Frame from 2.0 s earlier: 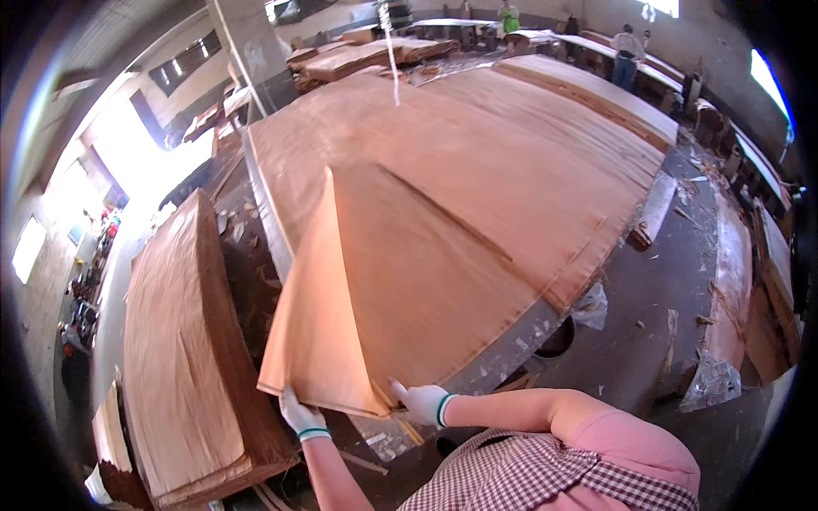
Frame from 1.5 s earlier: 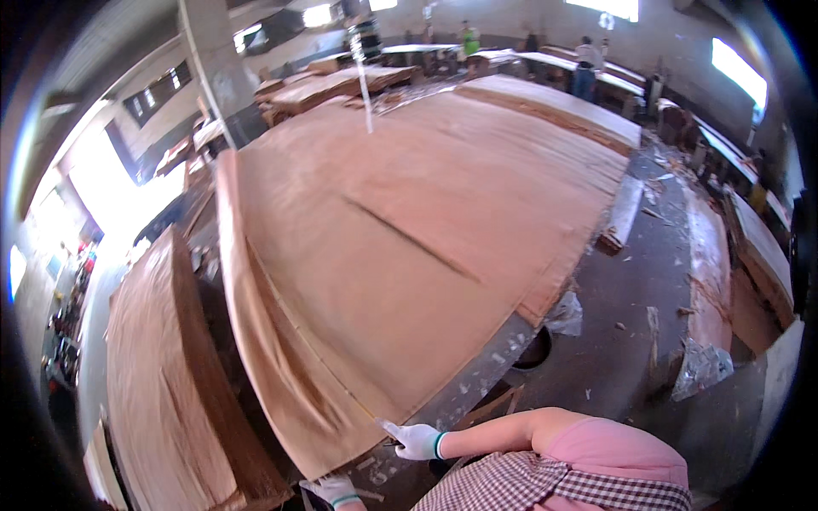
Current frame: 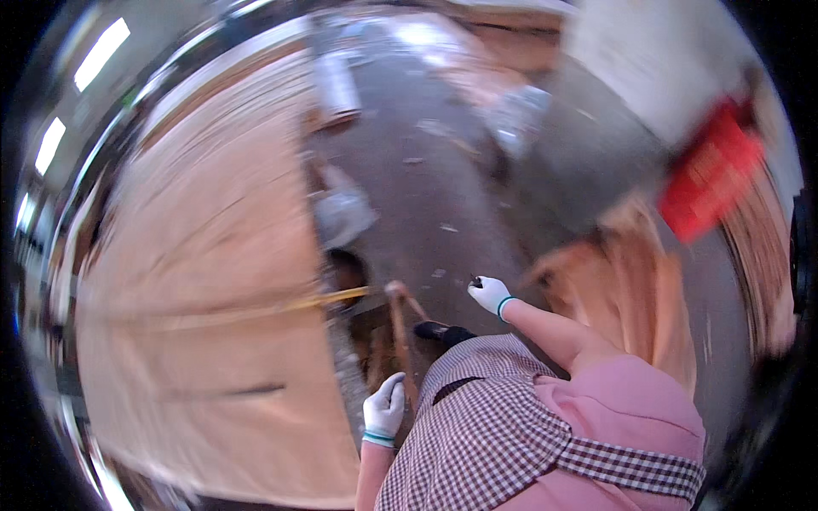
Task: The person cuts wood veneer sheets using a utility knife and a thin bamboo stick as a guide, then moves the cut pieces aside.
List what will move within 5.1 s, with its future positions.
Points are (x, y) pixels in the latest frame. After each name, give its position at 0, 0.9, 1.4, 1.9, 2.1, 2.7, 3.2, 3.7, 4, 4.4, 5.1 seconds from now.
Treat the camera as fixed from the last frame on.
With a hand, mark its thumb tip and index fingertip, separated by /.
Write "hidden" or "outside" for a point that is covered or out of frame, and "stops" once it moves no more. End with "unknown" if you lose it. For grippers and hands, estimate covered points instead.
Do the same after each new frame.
dark utility knife: (477, 282) (642, 413) (642, 448) outside outside (336, 509) (311, 465) (276, 482) (268, 480) (270, 457) (265, 431)
narrow wood veneer sheet: (626, 281) (684, 380) (721, 412) outside outside (198, 473) (173, 463) (154, 449) (163, 445) (174, 449) (138, 410)
left hand: (399, 388)/(399, 379) (488, 455)/(484, 449) (634, 419)/(617, 406) (506, 510)/(505, 489) outside (144, 502)/(139, 489) (150, 445)/(151, 438) (162, 435)/(163, 436) (171, 436)/(174, 437) (164, 445)/(167, 447) (142, 422)/(142, 421)
right hand: (469, 292)/(474, 293) (643, 401)/(646, 400) (639, 454)/(643, 443) outside outside (323, 507)/(312, 500) (303, 455)/(301, 441) (276, 483)/(267, 467) (266, 476)/(262, 463) (267, 458)/(265, 442) (256, 427)/(258, 407)

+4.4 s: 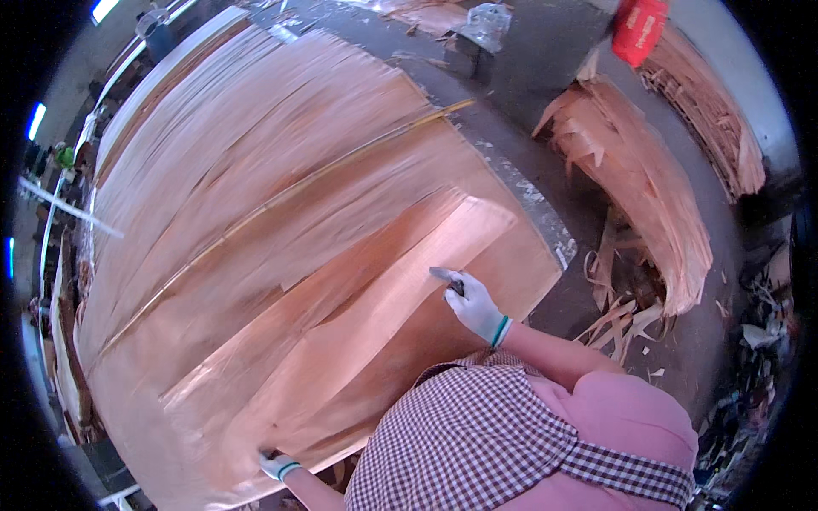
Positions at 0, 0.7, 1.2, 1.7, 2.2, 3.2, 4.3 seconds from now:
dark utility knife: (454, 284) (445, 238) (453, 265) (454, 267) (478, 252) (478, 264) (483, 250)
narrow wood veneer sheet: (345, 319) (265, 275) (340, 294) (344, 299) (351, 294) stops
left hand: (252, 445)/(257, 444) (215, 419)/(213, 418) (254, 421)/(257, 416) (265, 424)/(266, 426) (273, 420)/(273, 424) (267, 414)/(268, 416) (278, 413)/(279, 416)
right hand: (450, 288)/(439, 268) (435, 234)/(426, 214) (453, 272)/(449, 261) (459, 272)/(453, 251) (473, 259)/(470, 247) (471, 260)/(465, 251) (477, 257)/(473, 246)

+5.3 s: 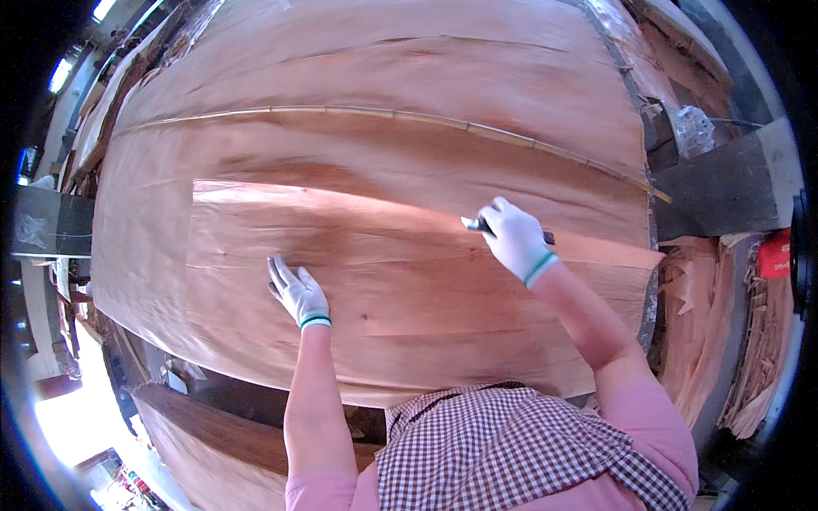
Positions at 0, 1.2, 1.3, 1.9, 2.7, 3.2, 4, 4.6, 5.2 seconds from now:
dark utility knife: (498, 230) (301, 246) (293, 238) (483, 270) (632, 227) (301, 209) (543, 216) (536, 216) (457, 203)
narrow wood veneer sheet: (403, 262) (414, 242) stops
left hand: (299, 269)/(276, 257) (318, 262)/(294, 245) (319, 261)/(294, 244) (352, 248)/(332, 225) (384, 249)/(367, 223) (362, 244)/(343, 223) (480, 242)/(475, 212) (512, 256)/(506, 225) (507, 254)/(500, 243)
right hand: (485, 235)/(488, 226) (302, 250)/(315, 247) (296, 242)/(309, 239) (492, 283)/(498, 280) (631, 233)/(636, 229) (308, 211)/(315, 203) (553, 226)/(553, 225) (545, 224)/(544, 220) (472, 211)/(472, 206)

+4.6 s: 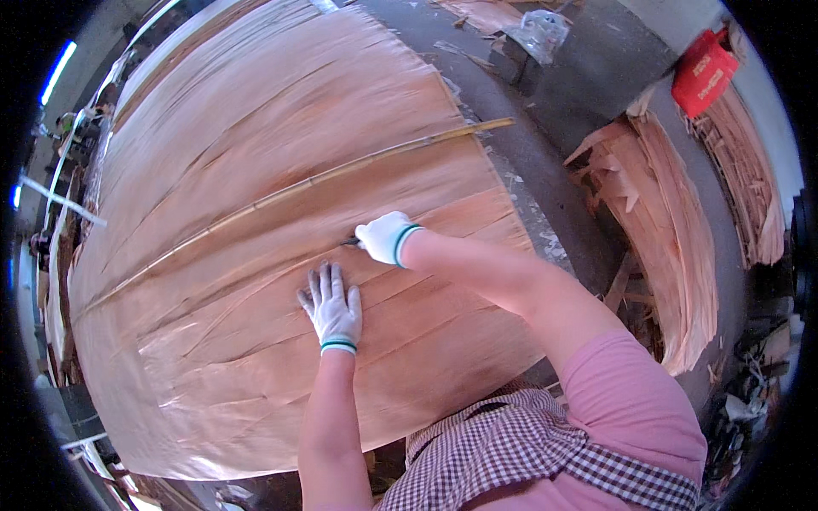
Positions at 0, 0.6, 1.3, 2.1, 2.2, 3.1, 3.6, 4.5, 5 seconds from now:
dark utility knife: (357, 241) (284, 274) (566, 186) (557, 128) (600, 108) (482, 209) (496, 207) (367, 253) (369, 250)
narrow wood veneer sheet: (339, 307) (339, 307) (339, 307) (339, 307) (339, 307) (340, 308) (341, 308) (278, 329) (259, 342)
thin veneer offcut strip: hidden hidden hidden (497, 128) (530, 63) hidden hidden hidden hidden
left hand: (353, 291)/(334, 267) (348, 292)/(336, 285) (337, 292)/(332, 278) (341, 287)/(334, 273) (340, 287)/(334, 273) (336, 289)/(328, 274) (336, 292)/(329, 274) (256, 303)/(252, 281) (197, 357)/(190, 339)
right hand: (367, 244)/(369, 239) (296, 274)/(300, 268) (556, 196)/(556, 184) (545, 122)/(550, 129) (584, 119)/(586, 127) (485, 227)/(489, 214) (503, 222)/(506, 211) (375, 259)/(367, 249) (379, 254)/(370, 244)

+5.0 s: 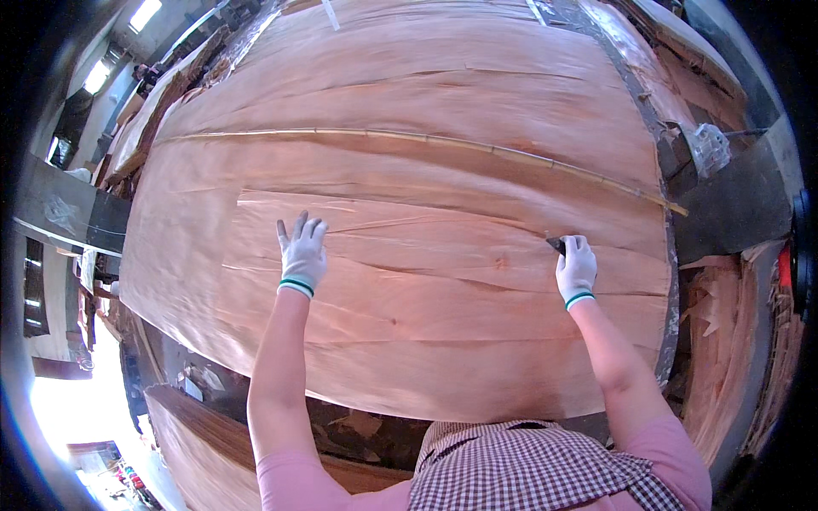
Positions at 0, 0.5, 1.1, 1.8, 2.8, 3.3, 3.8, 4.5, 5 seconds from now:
large wood veneer sheet: (358, 358) (358, 358) (358, 358) (358, 358) (358, 358) (358, 358) (425, 363) (386, 248) (386, 248)
dark utility knife: (560, 247) (561, 247) (561, 245) (618, 414) (711, 421) (724, 379) (655, 395) (541, 96) (342, 1)
narrow wood veneer sheet: (415, 268) (407, 276) (383, 310) (527, 441) (700, 393) (723, 406) (675, 431) stops
left hand: (322, 245)/(330, 223) (324, 227)/(325, 222) (301, 302)/(306, 262) (361, 482)/(364, 478) (689, 425)/(690, 418) (599, 459)/(585, 449) (488, 465)/(486, 457) (326, 389)/(342, 380) (270, 290)/(284, 282)
right hand: (564, 254)/(565, 242) (564, 256)/(565, 243) (565, 253)/(567, 241) (622, 418)/(615, 414) (714, 423)/(708, 427) (722, 378)/(717, 379) (647, 393)/(637, 398) (496, 41)/(466, 54) outside

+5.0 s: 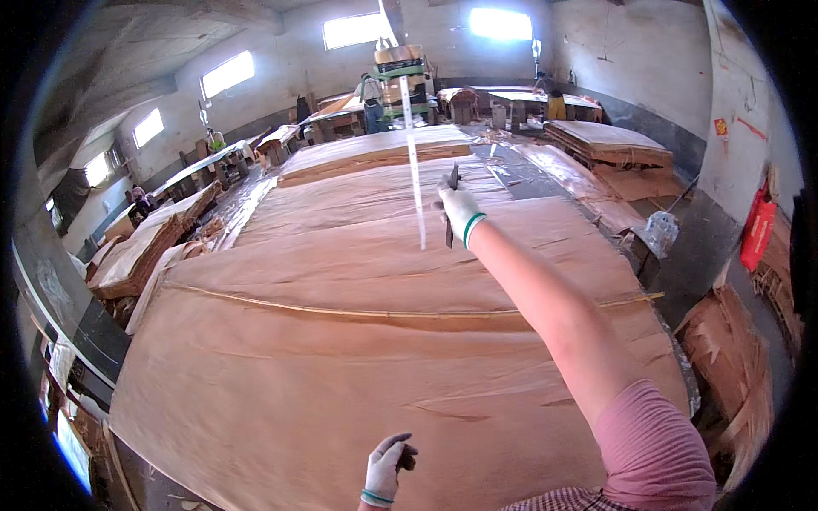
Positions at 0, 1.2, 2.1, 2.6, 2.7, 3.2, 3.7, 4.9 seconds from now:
dark utility knife: (451, 204) (511, 424) (498, 407) (527, 401) (523, 409) (581, 424) (654, 387) (659, 352)
white tape strip: (417, 192) (482, 424) (490, 410) (509, 407) (507, 411) (564, 421) (643, 382) (649, 345)
left hand: (399, 445)/(409, 438) (374, 303)/(391, 301) (434, 406)/(427, 392) (484, 401)/(484, 383) (485, 399)/(484, 381) (540, 412)/(543, 387) (550, 419)/(553, 398) (651, 353)/(647, 337)
right hand: (434, 181)/(434, 187) (490, 436)/(474, 426) (489, 413)/(489, 416) (519, 409)/(518, 415) (521, 412)/(520, 417) (570, 429)/(568, 438) (649, 387)/(647, 391) (651, 341)/(651, 349)

